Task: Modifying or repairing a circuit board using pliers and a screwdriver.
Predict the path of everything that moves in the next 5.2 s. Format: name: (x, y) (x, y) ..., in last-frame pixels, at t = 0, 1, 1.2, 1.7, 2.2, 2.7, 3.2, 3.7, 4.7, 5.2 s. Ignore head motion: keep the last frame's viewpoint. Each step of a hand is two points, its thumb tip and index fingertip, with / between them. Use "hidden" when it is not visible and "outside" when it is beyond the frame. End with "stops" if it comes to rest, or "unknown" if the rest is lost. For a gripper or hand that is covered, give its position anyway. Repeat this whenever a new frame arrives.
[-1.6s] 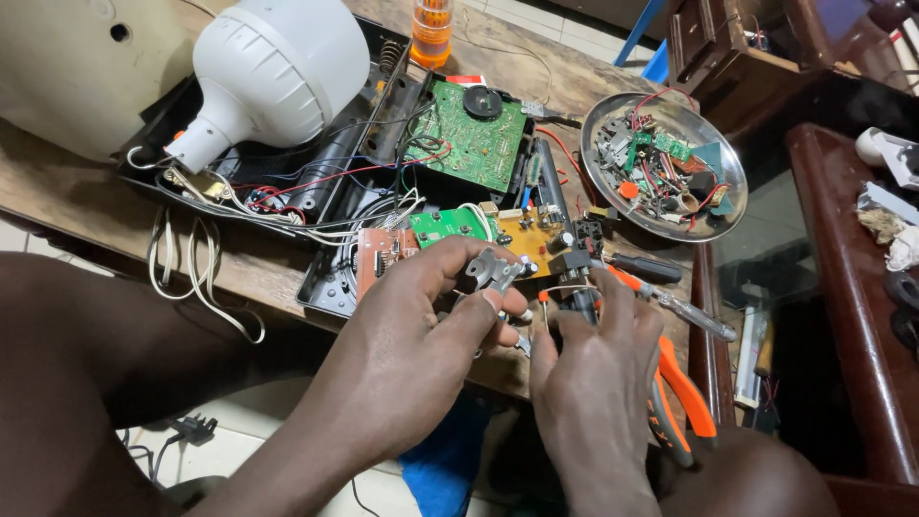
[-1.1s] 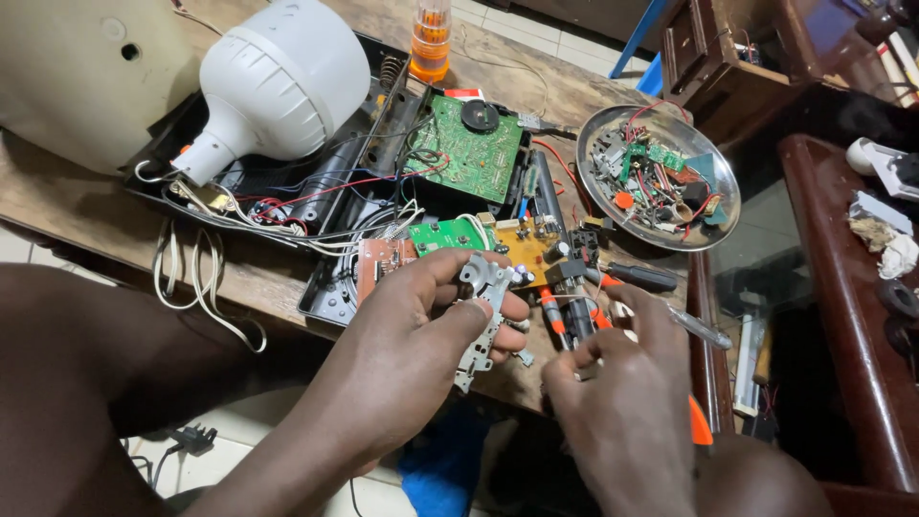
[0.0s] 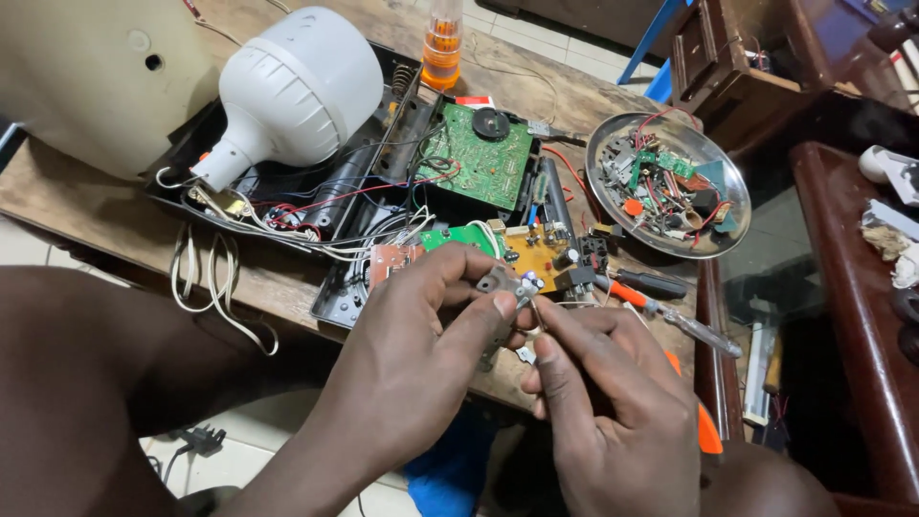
grey metal mechanism plate: (498, 294) (512, 314) (512, 314) (541, 314) (536, 347) (493, 304) (476, 296) stops
orange-handled pliers: (684, 385) (684, 385) (684, 385) (684, 385) (684, 385) (684, 385) (684, 385) (684, 385) (684, 385) (664, 363)
small orange and grey screwdriver: hidden hidden hidden hidden hidden (608, 328) (616, 358) (575, 356) (553, 340) (564, 346)
left hand: (508, 299)/(510, 283) (501, 324)/(515, 322) (506, 317)/(517, 321) (525, 319)/(527, 317) (572, 370)/(575, 338) (540, 342)/(516, 253) (508, 283)/(500, 241) (497, 271)/(495, 237) stops
right hand: (545, 343)/(535, 298) (541, 344)/(531, 324) (541, 341)/(524, 318) (561, 343)/(559, 326) (594, 340)/(591, 320) (631, 326)/(630, 308) (595, 351)/(602, 298) (565, 359)/(561, 332) (551, 349)/(557, 353) (638, 359)/(658, 369)

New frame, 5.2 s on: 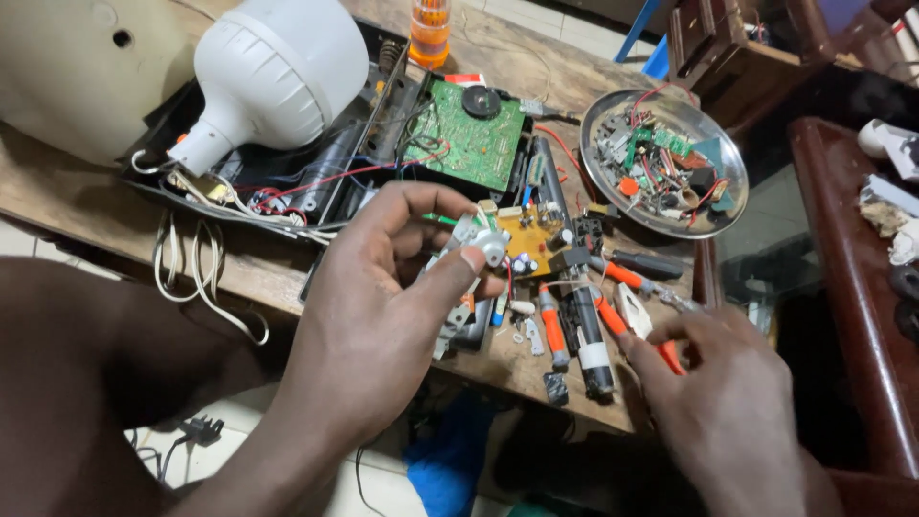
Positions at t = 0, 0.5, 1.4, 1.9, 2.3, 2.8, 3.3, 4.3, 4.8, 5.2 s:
grey metal mechanism plate: (462, 273) (455, 280) (460, 285) (458, 280) (475, 278) (464, 274) (461, 276) (449, 246) (438, 239) (458, 242)
orange-handled pliers: (658, 345) (657, 354) (656, 357) (667, 348) (704, 319) (555, 327) (543, 329) (524, 334) (506, 332) (539, 342)
left hand: (485, 249)/(479, 219) (474, 244)/(459, 210) (479, 247)/(477, 240) (470, 250)/(478, 232) (490, 248)/(495, 246) (472, 231)/(483, 227) (475, 229)/(492, 241) (485, 269)/(507, 268) (464, 265)/(491, 275) (480, 264)/(512, 267)
right hand: (632, 342)/(653, 352) (635, 372)/(659, 403) (635, 385)/(674, 419) (648, 378)/(677, 410) (633, 358)/(626, 374) (557, 365)/(522, 342) (536, 352)/(512, 343) (543, 352)/(527, 326) (542, 352)/(519, 325) (539, 353)/(532, 324)

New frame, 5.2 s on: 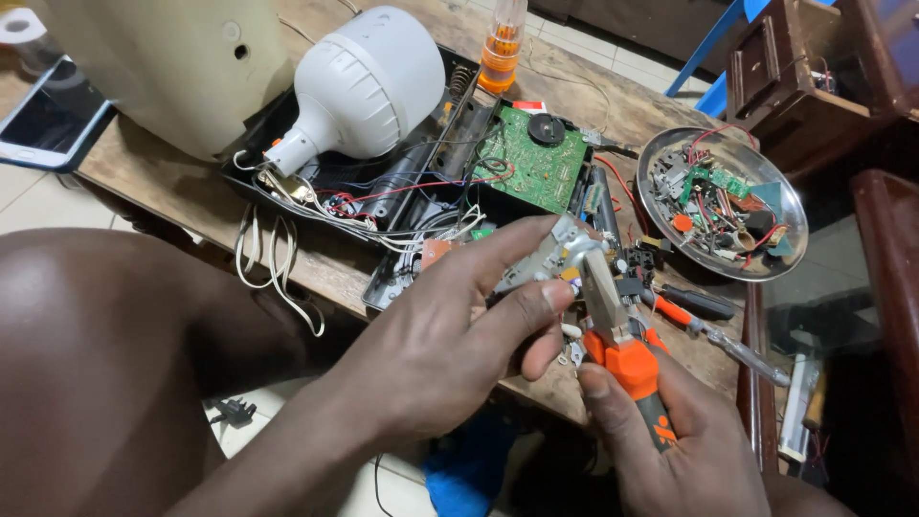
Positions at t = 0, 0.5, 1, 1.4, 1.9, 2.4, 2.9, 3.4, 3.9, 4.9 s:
grey metal mechanism plate: (543, 261) (555, 264) (558, 281) (479, 306) (479, 300) (501, 292) (482, 325) (495, 296) (496, 285) (576, 265)
orange-handled pliers: (626, 362) (601, 367) (635, 366) (587, 383) (576, 377) (593, 375) (593, 383) (587, 373) (567, 377) (620, 363)
left hand: (566, 284)/(588, 289) (531, 298)/(555, 224) (586, 304)/(607, 249) (502, 199)/(494, 330) (482, 194)/(492, 320) (546, 217)/(531, 305) (551, 208)/(536, 292) (552, 219)/(508, 301) (507, 205)/(464, 295) (583, 288)/(580, 252)
right hand: (594, 375)/(585, 346) (570, 384)/(589, 390) (602, 381)/(602, 368) (555, 393)/(569, 353) (553, 382)/(558, 349) (568, 390)/(584, 380) (569, 381)/(578, 376) (567, 383)/(576, 359) (556, 378)/(558, 361) (592, 372)/(604, 362)

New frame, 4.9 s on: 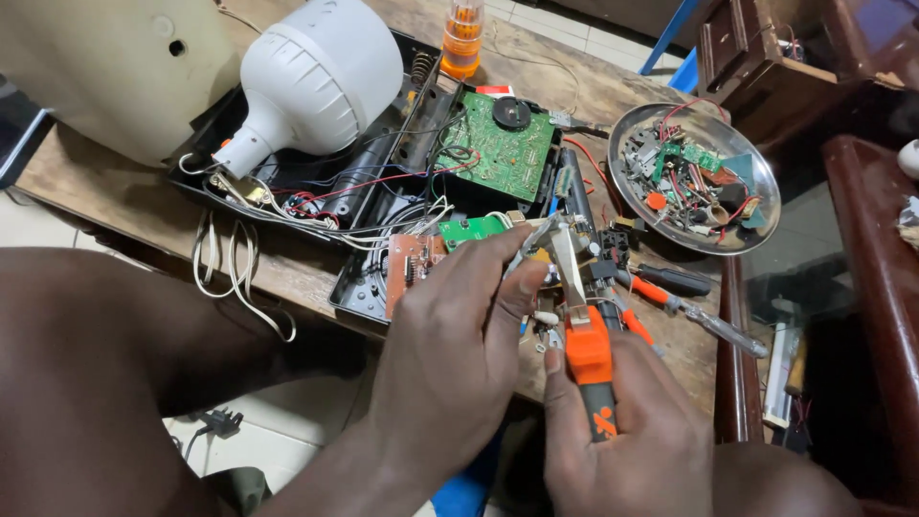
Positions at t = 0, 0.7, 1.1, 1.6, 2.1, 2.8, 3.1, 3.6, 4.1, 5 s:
grey metal mechanism plate: (528, 248) (535, 272) (523, 384) (538, 309) (533, 255) (547, 353) (527, 338) (516, 311) (513, 304) (538, 335)
orange-handled pliers: (587, 346) (623, 366) (662, 420) (656, 378) (611, 344) (667, 395) (650, 396) (631, 392) (627, 381) (655, 400)
left hand: (534, 273)/(534, 235) (522, 271)/(495, 349) (521, 363)/(565, 431) (555, 332)/(518, 374) (547, 278)/(520, 306) (565, 336)/(592, 404) (555, 348)/(579, 401) (542, 322)/(572, 378) (541, 342)/(582, 359) (533, 307)/(583, 380)
right hand: (560, 357)/(571, 346) (587, 367)/(588, 350) (623, 436)/(612, 410) (629, 391)/(615, 386) (572, 354)/(569, 354) (629, 414)/(626, 409) (599, 426)/(576, 385) (587, 420)/(559, 354) (582, 402)/(561, 332) (612, 388)/(611, 394)

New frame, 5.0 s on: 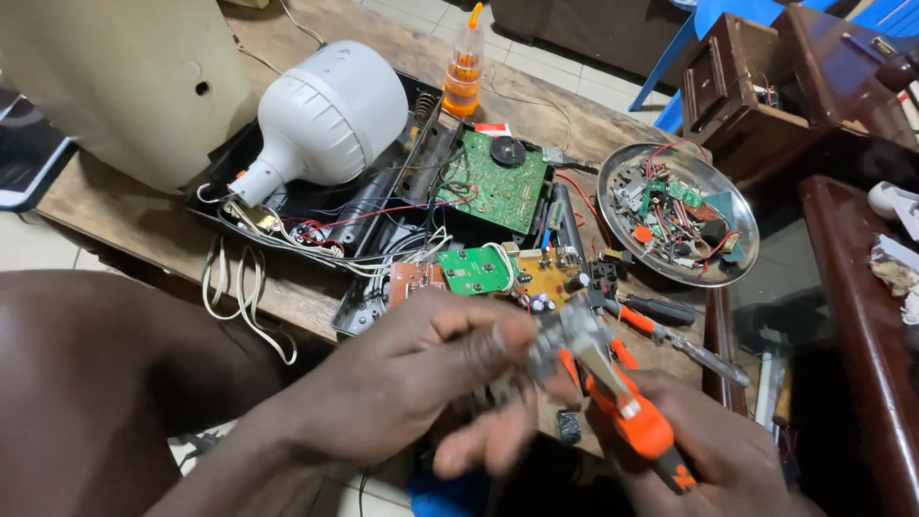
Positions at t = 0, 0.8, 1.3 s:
grey metal mechanism plate: (531, 359) (524, 334) (511, 299)
orange-handled pliers: (639, 422) (626, 412) (599, 381)
left hand: (526, 335)/(571, 401) (542, 358)/(520, 408) (524, 313)/(505, 333)
right hand: (600, 411)/(599, 417) (585, 415)/(582, 404) (566, 398)/(572, 376)

